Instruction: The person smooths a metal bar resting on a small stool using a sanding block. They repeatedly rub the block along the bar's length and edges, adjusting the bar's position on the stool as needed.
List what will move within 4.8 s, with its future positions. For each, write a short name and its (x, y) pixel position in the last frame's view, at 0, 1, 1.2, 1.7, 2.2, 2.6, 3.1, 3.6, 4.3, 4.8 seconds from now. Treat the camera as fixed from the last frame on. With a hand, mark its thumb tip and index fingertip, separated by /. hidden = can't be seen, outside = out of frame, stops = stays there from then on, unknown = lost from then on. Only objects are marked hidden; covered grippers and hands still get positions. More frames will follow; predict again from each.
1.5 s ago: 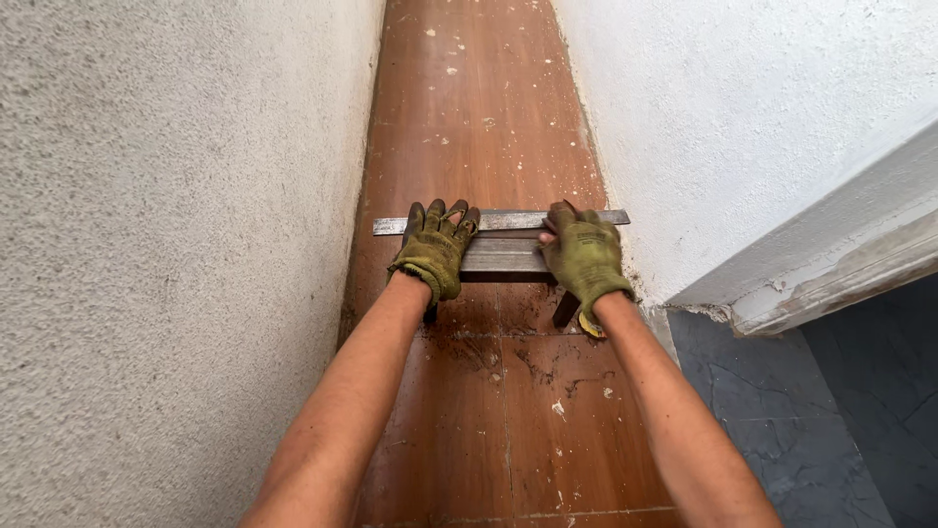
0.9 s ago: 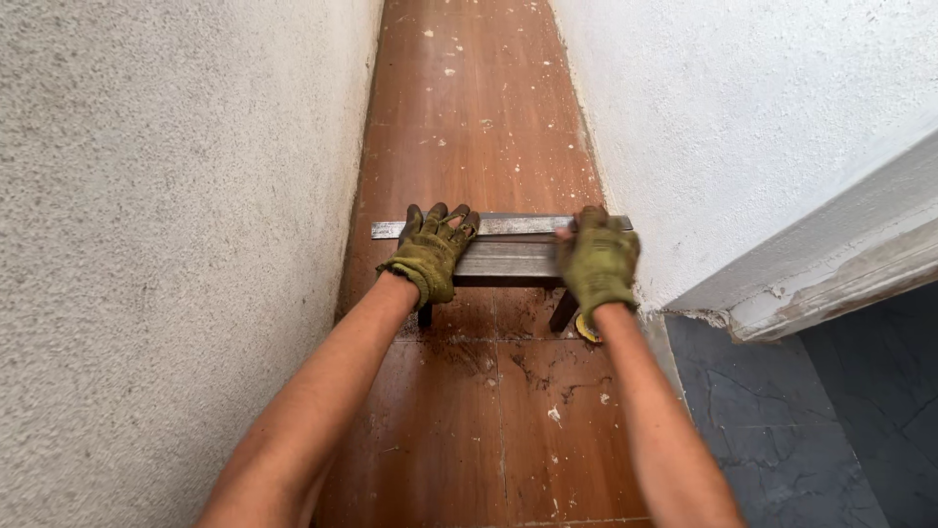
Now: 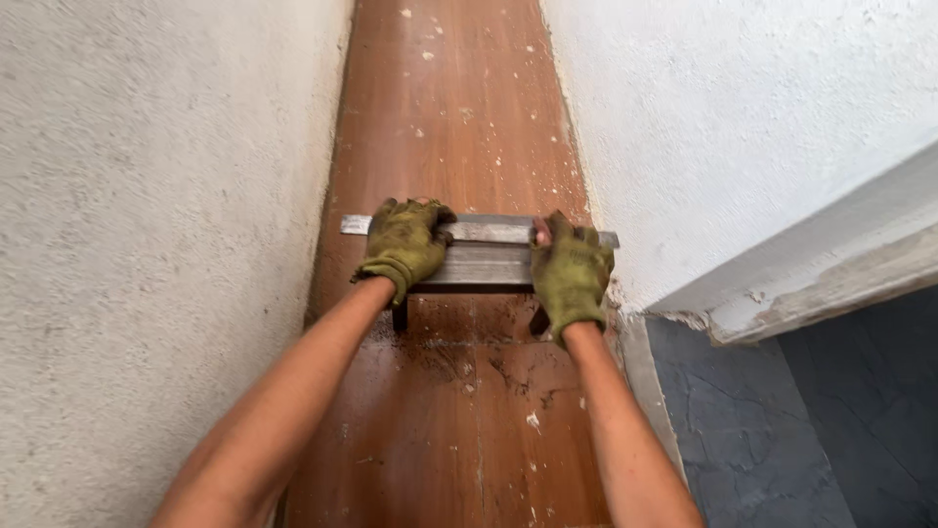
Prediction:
reddish-brown sanding block: (544, 229) (491, 228) (484, 234) (472, 231) (499, 229) (606, 228) (645, 236) (602, 208) (555, 214) (543, 213)
right hand: (538, 232)/(544, 231) (474, 247)/(488, 221) (483, 249)/(492, 223) (461, 249)/(476, 226) (495, 244)/(499, 231) (606, 236)/(604, 219) (650, 222)/(650, 209) (600, 214)/(605, 207) (532, 231)/(529, 219) (512, 238)/(519, 208)

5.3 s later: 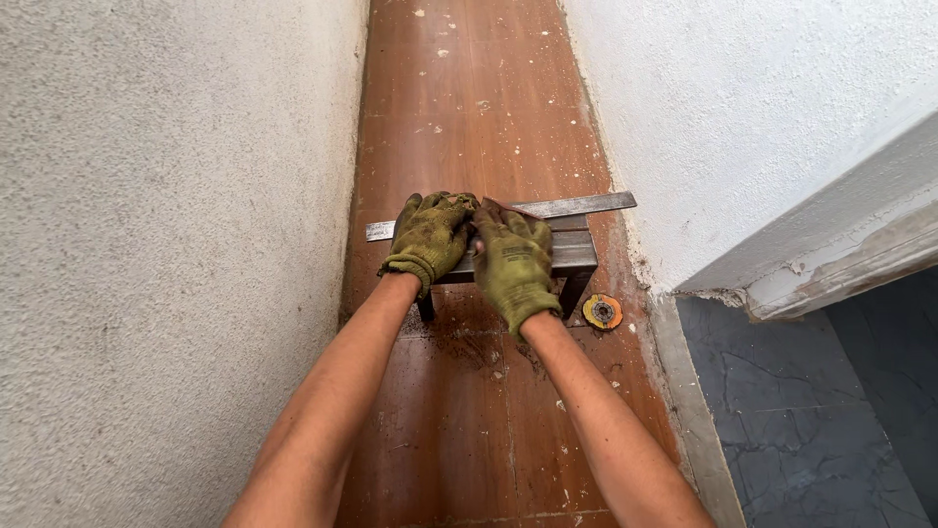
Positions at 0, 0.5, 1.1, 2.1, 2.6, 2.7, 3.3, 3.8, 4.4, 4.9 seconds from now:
reddish-brown sanding block: (501, 214) (498, 211) (543, 199) (536, 206) (530, 214) (573, 209) (578, 206) (538, 206) (529, 203) (490, 214)
left hand: (469, 221)/(475, 198) (471, 220)/(477, 206) (465, 220)/(471, 207) (472, 221)/(478, 209) (472, 223)/(475, 210) (471, 222)/(474, 211) (429, 204)/(398, 208) (437, 200)/(409, 205) stops
right hand: (480, 237)/(475, 203) (485, 236)/(496, 190) (547, 220)/(527, 211) (527, 226)/(516, 245) (545, 226)/(553, 218) (560, 231)/(566, 233) (555, 223)/(560, 213) (534, 224)/(530, 211) (519, 215)/(519, 213) (479, 229)/(477, 233)

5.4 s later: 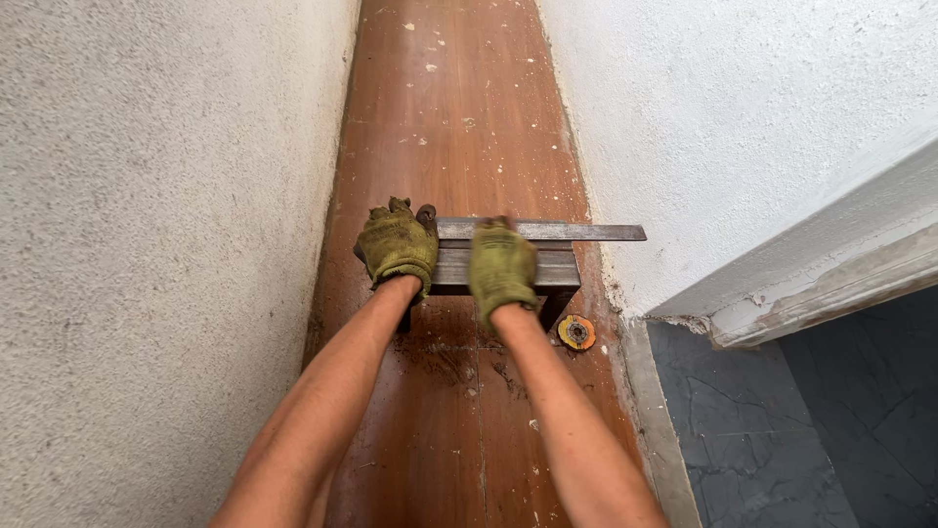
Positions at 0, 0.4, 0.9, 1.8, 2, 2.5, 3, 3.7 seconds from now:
reddish-brown sanding block: (494, 224) (563, 234) (499, 221) (564, 223) (493, 220) (530, 226) (577, 227) (547, 225)
right hand: (491, 226)/(494, 226) (547, 249)/(546, 254) (492, 238)/(480, 229) (546, 243)/(540, 235) (478, 246)/(473, 234) (479, 250)/(485, 219) (508, 246)/(533, 226) (500, 244)/(500, 247)

